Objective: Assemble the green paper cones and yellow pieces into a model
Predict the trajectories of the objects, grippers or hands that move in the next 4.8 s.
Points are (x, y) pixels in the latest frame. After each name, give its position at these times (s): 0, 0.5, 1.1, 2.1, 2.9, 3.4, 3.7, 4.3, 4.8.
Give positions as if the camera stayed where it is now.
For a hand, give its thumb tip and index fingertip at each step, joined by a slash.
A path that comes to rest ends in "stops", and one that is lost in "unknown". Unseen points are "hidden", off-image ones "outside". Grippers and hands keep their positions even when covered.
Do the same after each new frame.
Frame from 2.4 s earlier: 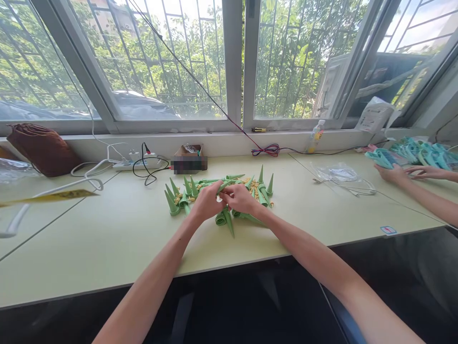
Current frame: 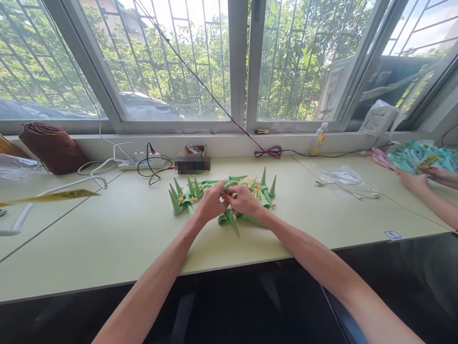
left hand: (223, 199)/(225, 195) (228, 192)/(225, 188) (230, 193)/(228, 190) (226, 198)/(228, 193) (229, 196)/(227, 192) (228, 198)/(228, 193) (230, 197)/(228, 194) (234, 190)/(229, 193) (219, 176)/(225, 191)
right hand: (223, 195)/(224, 204) (220, 192)/(223, 199) (224, 189)/(228, 200) (225, 194)/(232, 204) (225, 193)/(230, 203) (226, 194)/(232, 203) (225, 193)/(229, 204) (226, 181)/(229, 202) (224, 184)/(225, 197)

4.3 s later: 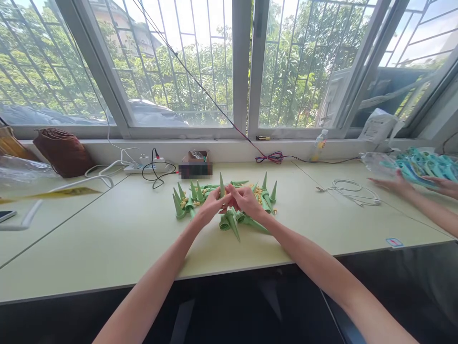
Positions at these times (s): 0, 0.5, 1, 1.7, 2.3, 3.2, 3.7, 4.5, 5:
green paper cone: (222, 187) (220, 189) (223, 189) (219, 186) (211, 181) (219, 185) hidden hidden hidden
left hand: (236, 195)/(231, 197) (221, 181)/(227, 195) (229, 186)/(225, 198) (225, 183)/(226, 193) (218, 181)/(221, 185) (223, 187)/(221, 196) (219, 192)/(218, 193) (220, 197)/(219, 196) (221, 192)/(220, 195)
right hand: (228, 185)/(230, 206) (226, 189)/(227, 202) (228, 200)/(233, 204) (226, 192)/(230, 201) (235, 191)/(232, 190) (233, 202)/(227, 196) (233, 201)/(227, 197) (236, 200)/(230, 197) (234, 196)/(230, 194)

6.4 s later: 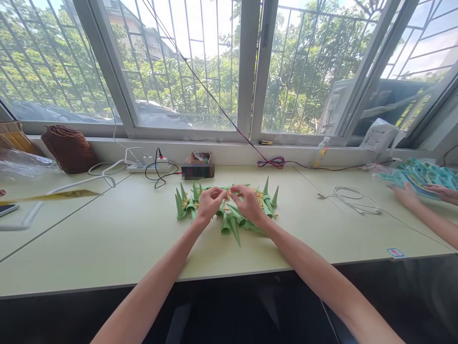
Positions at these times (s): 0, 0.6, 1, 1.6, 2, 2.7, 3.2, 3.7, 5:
left hand: (228, 192)/(226, 196) (229, 192)/(229, 202) (227, 190)/(225, 203) (225, 204)/(225, 201) (222, 193)/(225, 188) stops
right hand: (231, 193)/(228, 192) (229, 195)/(229, 199) (232, 194)/(230, 199) (234, 193)/(231, 195) (233, 193)/(230, 195) (230, 197)/(225, 199) stops

